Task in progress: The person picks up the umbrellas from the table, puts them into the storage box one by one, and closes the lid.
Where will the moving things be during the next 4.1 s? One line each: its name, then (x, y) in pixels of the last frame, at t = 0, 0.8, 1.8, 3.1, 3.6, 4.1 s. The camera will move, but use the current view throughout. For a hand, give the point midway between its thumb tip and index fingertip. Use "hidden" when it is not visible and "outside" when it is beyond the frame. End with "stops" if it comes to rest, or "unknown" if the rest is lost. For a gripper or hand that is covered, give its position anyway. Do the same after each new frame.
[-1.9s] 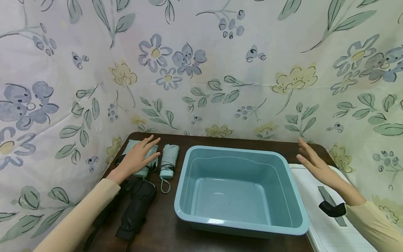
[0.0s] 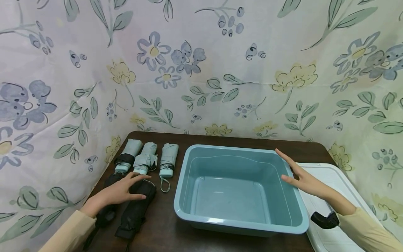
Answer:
black folded umbrella: (136, 210) (135, 209) (140, 204) (150, 173) (168, 168) (188, 167)
left hand: (147, 188) (147, 194) (150, 186) (157, 152) (172, 145) (192, 145)

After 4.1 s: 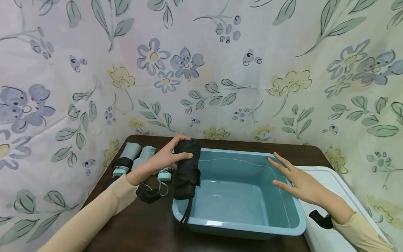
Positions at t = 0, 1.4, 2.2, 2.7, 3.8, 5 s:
black folded umbrella: (187, 169) (231, 178) (244, 185) (254, 200) (259, 203) (258, 202)
left hand: (190, 147) (233, 156) (248, 165) (255, 180) (259, 186) (257, 176)

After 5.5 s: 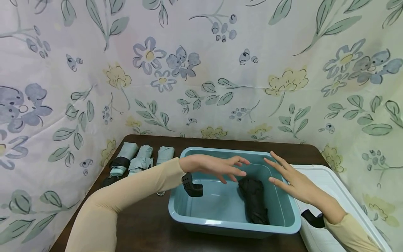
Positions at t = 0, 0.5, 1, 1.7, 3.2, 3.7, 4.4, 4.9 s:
left hand: (247, 169) (238, 161) (225, 159) (202, 156) (148, 169) (138, 175) (126, 180) (123, 184)

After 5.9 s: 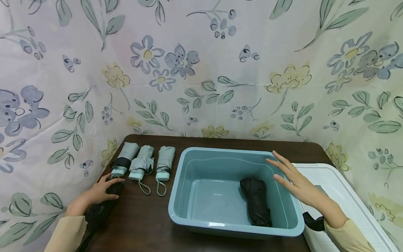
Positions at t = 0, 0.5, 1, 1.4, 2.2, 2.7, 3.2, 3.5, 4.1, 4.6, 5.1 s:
black folded umbrella: (105, 202) (104, 203) (108, 203) (112, 203) (123, 196) (131, 194) (136, 190) (139, 188) (143, 183) (150, 177) (157, 172)
left hand: (119, 191) (117, 190) (119, 190) (122, 188) (129, 179) (136, 177) (141, 173) (143, 171) (147, 163) (152, 156) (161, 150)

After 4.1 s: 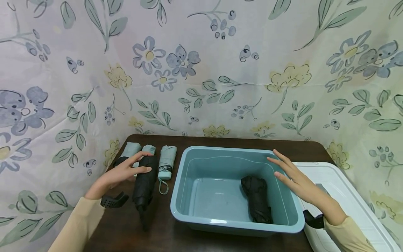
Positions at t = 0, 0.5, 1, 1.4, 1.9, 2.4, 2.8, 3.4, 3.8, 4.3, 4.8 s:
black folded umbrella: (145, 181) (152, 175) (159, 170) (167, 167) (181, 169) (195, 166) (208, 165) (223, 175) (229, 178) (236, 182) (241, 189)
left hand: (149, 162) (154, 155) (162, 149) (172, 145) (187, 147) (199, 144) (210, 143) (229, 154) (235, 159) (241, 163) (245, 170)

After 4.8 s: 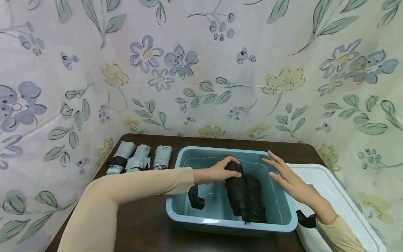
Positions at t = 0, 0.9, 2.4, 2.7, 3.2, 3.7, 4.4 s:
black folded umbrella: (237, 189) (234, 198) stops
left hand: (241, 171) (240, 184) (241, 186) (241, 185) (241, 182) (241, 179) (237, 169)

